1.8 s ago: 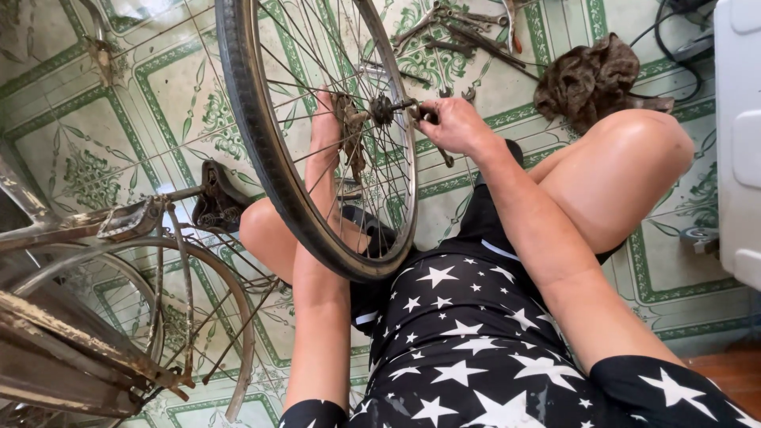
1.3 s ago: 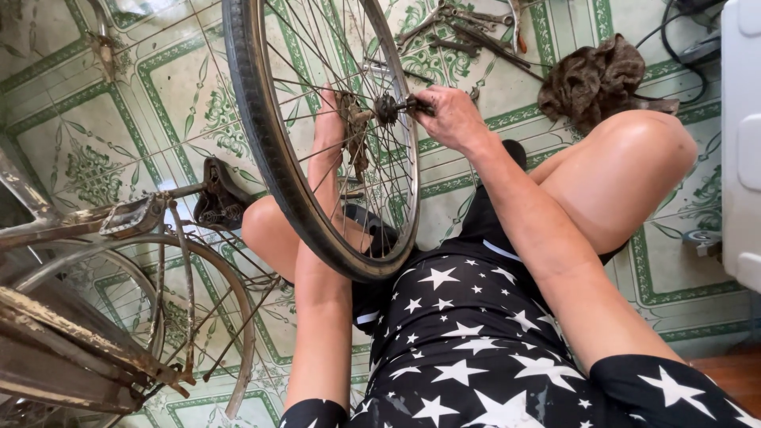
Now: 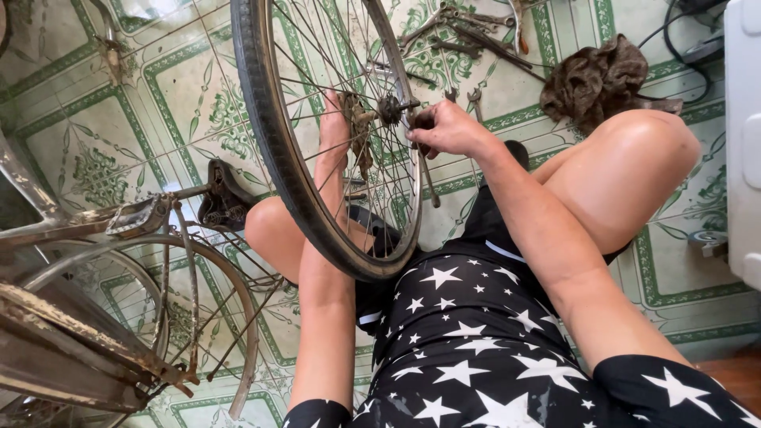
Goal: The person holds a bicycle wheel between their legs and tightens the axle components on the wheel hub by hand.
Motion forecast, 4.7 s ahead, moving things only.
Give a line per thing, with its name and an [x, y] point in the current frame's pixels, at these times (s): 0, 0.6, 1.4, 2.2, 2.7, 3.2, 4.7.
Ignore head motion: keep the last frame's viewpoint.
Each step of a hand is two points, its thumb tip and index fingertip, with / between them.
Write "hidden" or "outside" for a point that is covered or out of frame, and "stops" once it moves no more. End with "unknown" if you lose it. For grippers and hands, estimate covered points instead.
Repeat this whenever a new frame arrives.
thin metal wrench: [424, 165] [425, 115] hidden [425, 143] [424, 175] [431, 166] [423, 125]
left hand: [327, 92]/[348, 93] [322, 92]/[349, 105] [326, 92]/[356, 108] [324, 92]/[354, 109] [325, 96]/[347, 97] [327, 94]/[352, 101] [325, 91]/[354, 105]
right hand: [411, 135]/[409, 135] [414, 114]/[410, 101] [413, 111]/[408, 96] [414, 131]/[409, 121] [405, 134]/[409, 138] [413, 145]/[413, 141] [416, 125]/[417, 117]

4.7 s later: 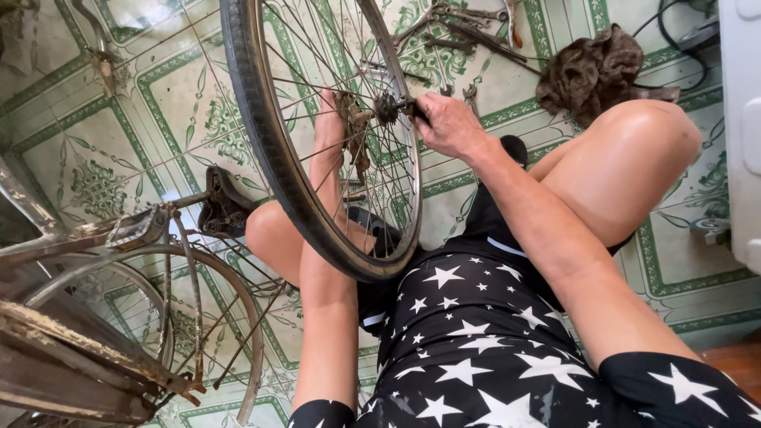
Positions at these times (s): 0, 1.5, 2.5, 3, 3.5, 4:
thin metal wrench: [422, 119] [436, 173] [426, 118] [430, 133] [436, 153] [442, 142]
right hand: [415, 120]/[416, 112] [415, 140]/[416, 142] [415, 116]/[408, 105] [417, 119]/[415, 112] [417, 130]/[416, 128] [425, 128]/[421, 118]

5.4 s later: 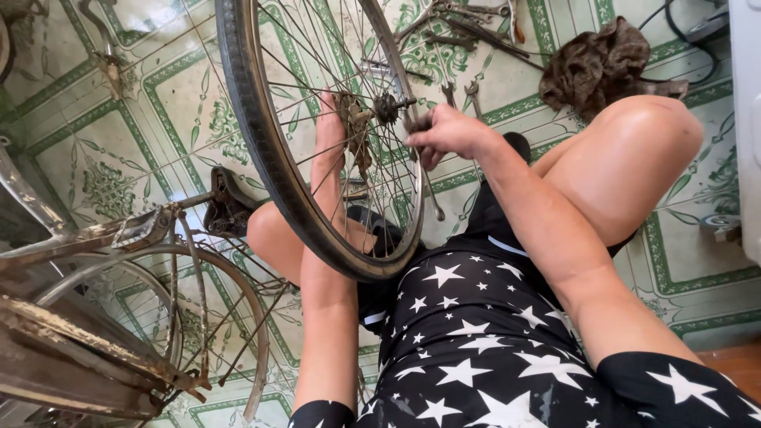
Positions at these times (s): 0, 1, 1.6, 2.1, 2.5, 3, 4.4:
bicycle wheel with black tire: [342, 120] [347, 118] [358, 116] [359, 118] [345, 120] [334, 122] [336, 119]
thin metal wrench: [427, 176] hidden [429, 131] [430, 149] [433, 131] hidden [438, 147]
left hand: [322, 92]/[336, 86] [327, 89]/[348, 91] [335, 87]/[356, 98] [334, 89]/[347, 84] [323, 92]/[344, 92] [316, 94]/[346, 103] [317, 93]/[348, 100]
right hand: [408, 141]/[410, 145] [418, 103]/[406, 83] [420, 115]/[418, 106] [419, 132]/[420, 130] [424, 124]/[421, 111] [413, 113]/[404, 103] [424, 133]/[421, 126]

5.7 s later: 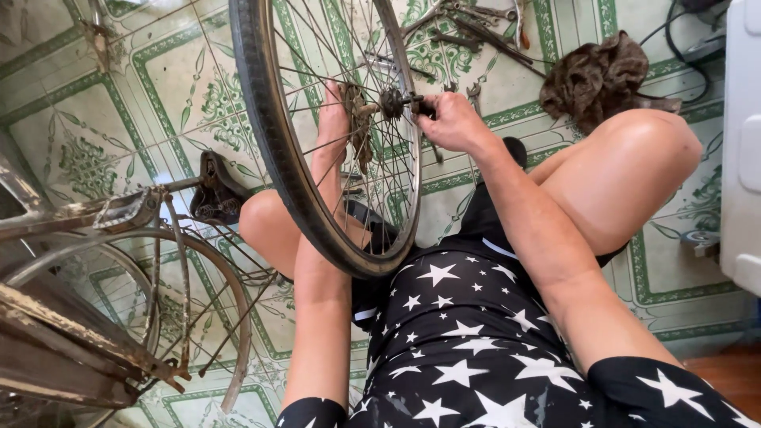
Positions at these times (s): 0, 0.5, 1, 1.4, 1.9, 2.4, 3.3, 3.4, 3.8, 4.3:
thin metal wrench: [428, 134] [432, 169] [425, 114] [423, 113] [429, 133] [436, 136] [430, 146] [428, 157] [423, 168] [429, 115]
left hand: [330, 82]/[349, 87] [330, 81]/[345, 79] [322, 82]/[349, 87] [322, 82]/[353, 95] [325, 88]/[348, 90] [322, 85]/[346, 87] [326, 85]/[335, 81] [326, 85]/[345, 85] [326, 83]/[335, 78] [324, 85]/[343, 82]
right hand: [417, 121]/[415, 117] [419, 140]/[420, 143] [417, 114]/[411, 103] [417, 114]/[411, 107] [415, 121]/[415, 114] [425, 127]/[424, 119] [418, 122]/[416, 116] [417, 127]/[416, 120] [413, 131]/[411, 132] [424, 116]/[420, 103]

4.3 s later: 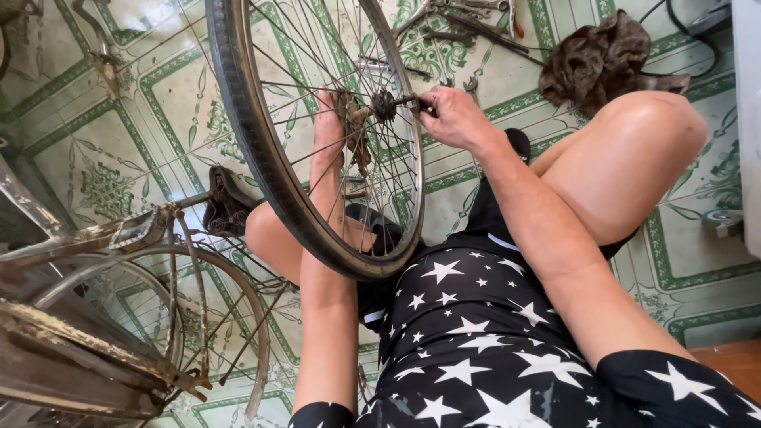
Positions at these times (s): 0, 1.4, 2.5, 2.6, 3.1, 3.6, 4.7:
bicycle wheel with black tire: [339, 118] [358, 113] [341, 117] stops
thin metal wrench: [424, 112] [431, 148] [425, 140] [425, 145] [432, 146] [424, 106] [421, 104]
left hand: [320, 90]/[339, 85] [329, 79]/[351, 92] [321, 88]/[353, 95] [322, 87]/[353, 95] [323, 89]/[345, 86] [323, 90]/[354, 104] [326, 88]/[331, 81]
right hand: [420, 114]/[415, 101] [417, 131]/[420, 125] [411, 119]/[410, 113] [414, 121]/[411, 111] [418, 133]/[414, 128] [418, 108]/[416, 103] [416, 107]/[411, 99]

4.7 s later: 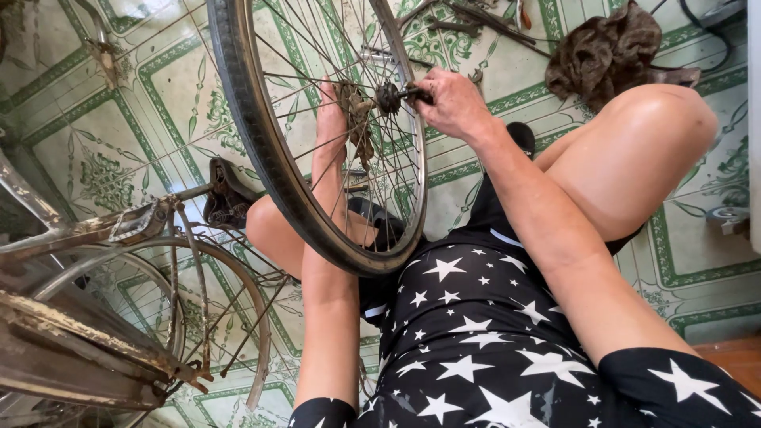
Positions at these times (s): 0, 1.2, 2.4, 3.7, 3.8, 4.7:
thin metal wrench: [421, 97] [442, 124] [421, 154] [430, 133] [429, 116] [422, 103]
right hand: [416, 101]/[410, 93] [429, 115]/[424, 105] [408, 117]/[409, 121] [413, 113]/[414, 104] [417, 109]/[414, 94] [416, 104]/[410, 92]

